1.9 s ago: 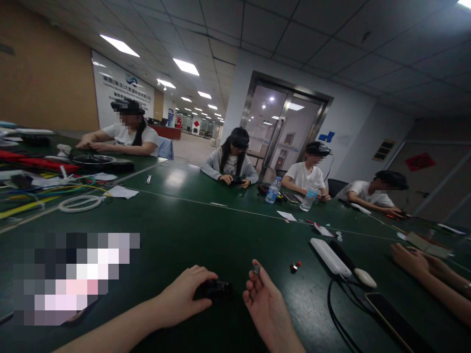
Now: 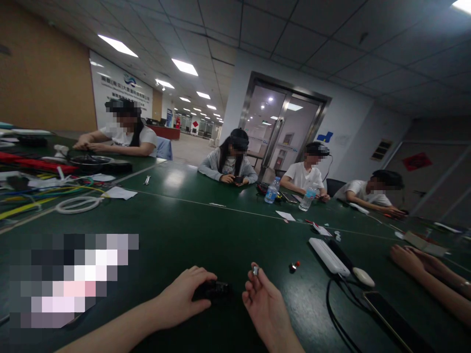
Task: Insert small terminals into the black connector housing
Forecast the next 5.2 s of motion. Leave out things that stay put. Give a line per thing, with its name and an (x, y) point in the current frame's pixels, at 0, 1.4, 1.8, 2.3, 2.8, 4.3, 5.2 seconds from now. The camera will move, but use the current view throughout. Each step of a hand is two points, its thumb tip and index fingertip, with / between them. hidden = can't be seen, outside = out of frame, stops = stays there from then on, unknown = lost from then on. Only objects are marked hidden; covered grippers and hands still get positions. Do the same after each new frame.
small metal terminal: (255, 270) (255, 270) (252, 270) (231, 280) (219, 292) stops
right hand: (259, 269)/(255, 266) (259, 268)/(255, 265) (257, 270)/(253, 268) (234, 287)/(234, 276) (225, 304)/(217, 296) (230, 306)/(225, 279) (228, 305)/(222, 289)

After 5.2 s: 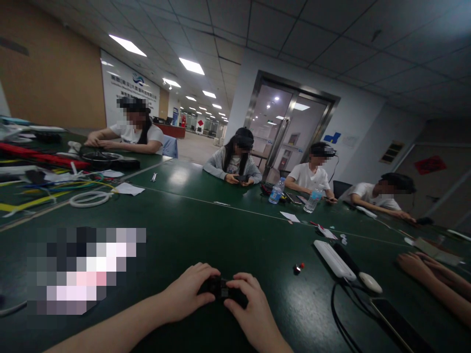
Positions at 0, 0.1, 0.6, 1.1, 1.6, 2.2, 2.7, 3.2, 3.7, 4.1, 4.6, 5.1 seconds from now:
small metal terminal: (224, 291) (225, 292) (224, 294) (225, 293) (230, 285) (250, 268) (259, 266) (261, 266) stops
right hand: (231, 303)/(226, 287) (231, 303)/(226, 287) (229, 305)/(224, 290) (229, 304)/(223, 293) (233, 295)/(229, 282) (254, 272)/(251, 264) (265, 269)/(259, 264) stops

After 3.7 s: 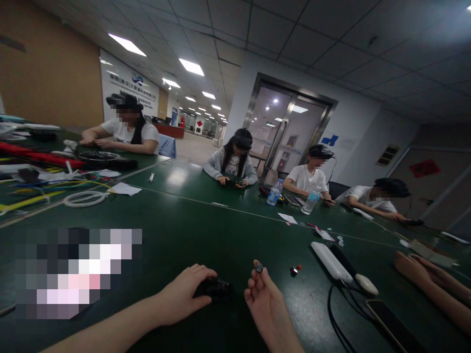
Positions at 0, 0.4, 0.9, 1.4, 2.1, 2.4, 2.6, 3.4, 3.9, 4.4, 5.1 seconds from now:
small metal terminal: (259, 269) (258, 268) (258, 269) (259, 269) (258, 268) (258, 269) (257, 269) (219, 291) stops
right hand: (263, 268)/(258, 263) (262, 269)/(258, 266) (262, 270)/(257, 265) (262, 269)/(257, 265) (262, 269)/(257, 264) (261, 269)/(257, 264) (261, 269)/(257, 265) (223, 303)/(215, 291) (220, 302)/(215, 292) (224, 303)/(218, 289) (226, 308)/(224, 280)

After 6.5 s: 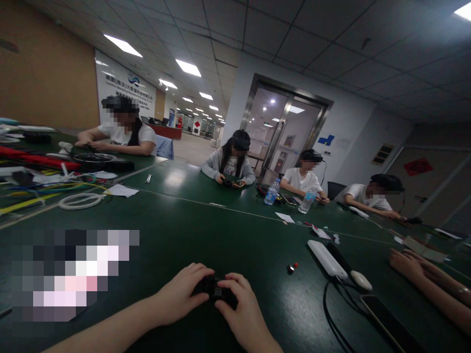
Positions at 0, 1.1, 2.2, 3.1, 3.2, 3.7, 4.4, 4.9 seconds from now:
small metal terminal: (218, 291) (220, 290) (249, 268) (253, 267) (252, 267) (252, 266) (253, 265) (256, 265)
right hand: (223, 305)/(218, 286) (222, 298)/(217, 288) (254, 271)/(250, 263) (258, 269)/(254, 262) stops

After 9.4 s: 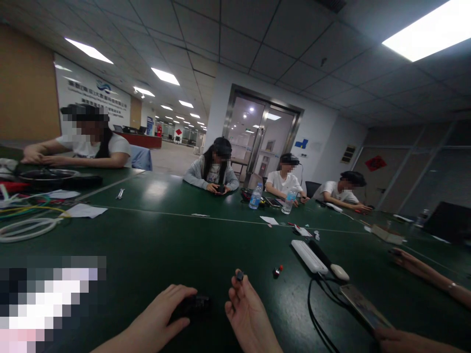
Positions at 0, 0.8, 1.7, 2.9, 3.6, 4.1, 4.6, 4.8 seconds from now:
small metal terminal: (239, 276) (239, 276) (237, 279) (207, 305) (200, 309) stops
right hand: (246, 277)/(240, 274) (244, 277)/(239, 273) (242, 278)/(238, 275) (207, 314)/(201, 303) (204, 316)/(194, 307) (204, 326)/(197, 301) (207, 323)/(205, 293) (207, 322)/(205, 293)

